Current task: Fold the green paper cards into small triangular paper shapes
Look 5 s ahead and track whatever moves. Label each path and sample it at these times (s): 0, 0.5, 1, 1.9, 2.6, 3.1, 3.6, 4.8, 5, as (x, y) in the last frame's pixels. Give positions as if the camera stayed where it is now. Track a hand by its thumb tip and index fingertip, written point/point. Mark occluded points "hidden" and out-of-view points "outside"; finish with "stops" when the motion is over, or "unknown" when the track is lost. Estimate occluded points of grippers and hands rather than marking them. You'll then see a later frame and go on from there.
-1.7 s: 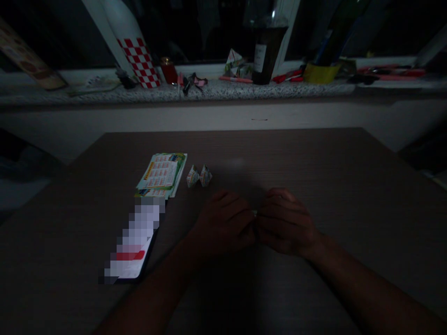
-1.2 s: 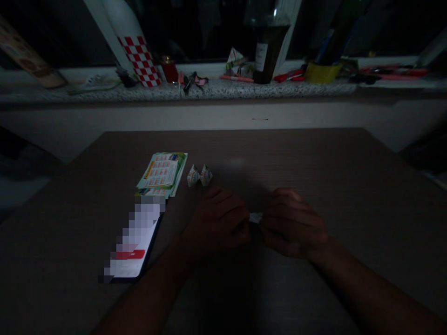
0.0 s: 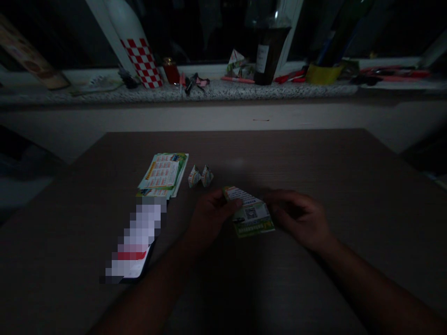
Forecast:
green and white printed paper card: (251, 213) (252, 222) (254, 211) (257, 208) (258, 209) (259, 218) (254, 200) (258, 207) (261, 210)
left hand: (245, 202)/(243, 199) (251, 211)/(248, 207) (253, 208)/(251, 208) (251, 211)/(253, 215) (251, 212)/(254, 215) (251, 222)/(252, 229) (246, 203)/(251, 207) (252, 208)/(255, 214) (254, 209)/(256, 217)
right hand: (272, 207)/(266, 203) (264, 227)/(257, 218) (261, 218)/(258, 217) (259, 212)/(258, 215) (260, 213)/(257, 216) (259, 224)/(260, 229) (254, 217)/(253, 214) (268, 206)/(276, 230) (271, 206)/(279, 230)

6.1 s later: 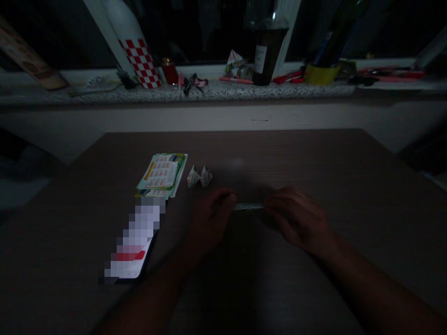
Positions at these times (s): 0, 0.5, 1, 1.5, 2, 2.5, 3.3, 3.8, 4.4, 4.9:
green and white printed paper card: (249, 207) (251, 211) (250, 212) (249, 213) (250, 203) (256, 212) (257, 211) (257, 210) (259, 220) (252, 201)
left hand: (236, 199)/(239, 199) (249, 219)/(249, 219) (248, 219)/(246, 220) (236, 212)/(236, 213) (240, 210)/(239, 201) (252, 214)/(251, 215) (255, 231)/(249, 238) (247, 217)/(244, 227) (254, 229)/(247, 236) (247, 211)/(247, 227)
right hand: (271, 213)/(263, 208) (261, 221)/(254, 219) (261, 222)/(253, 224) (265, 216)/(259, 215) (273, 207)/(269, 206) (267, 213)/(266, 212) (261, 224)/(263, 227) (272, 207)/(270, 202) (262, 219)/(265, 220) (267, 205)/(265, 198)

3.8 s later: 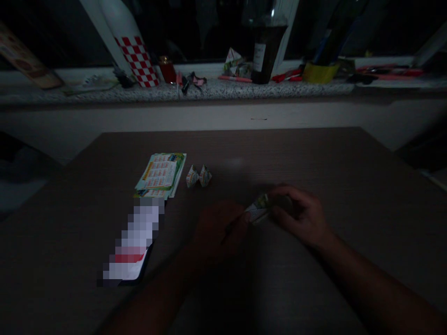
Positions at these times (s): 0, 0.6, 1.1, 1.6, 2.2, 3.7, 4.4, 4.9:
green and white printed paper card: (257, 209) (259, 220) (252, 200) (255, 206) (243, 197) (257, 203) (264, 210) (257, 205)
left hand: (247, 217)/(244, 227) (254, 229)/(247, 236) (247, 211)/(247, 226) (253, 217)/(244, 235) (245, 205)/(244, 224) (237, 209)/(239, 209) (251, 219)/(250, 226) (247, 211)/(246, 217)
right hand: (272, 206)/(270, 201) (262, 218)/(265, 220) (267, 205)/(264, 198) (259, 214)/(259, 203) (270, 205)/(267, 191) (276, 203)/(277, 207) (258, 214)/(259, 194) (268, 202)/(273, 184)

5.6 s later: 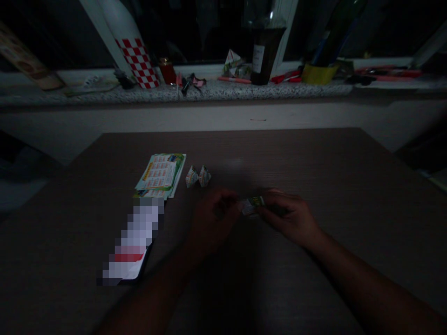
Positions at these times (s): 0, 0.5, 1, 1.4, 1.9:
green and white printed paper card: (251, 205) (253, 210) (243, 203) (247, 205) (254, 216)
left hand: (239, 203)/(239, 202) (244, 210)/(244, 215) (238, 207)/(236, 189) (229, 214)/(248, 208) (247, 230)/(252, 232)
right hand: (259, 210)/(255, 207) (258, 212)/(255, 198) (257, 216)/(254, 217) (260, 211)/(260, 215) (264, 220)/(254, 216)

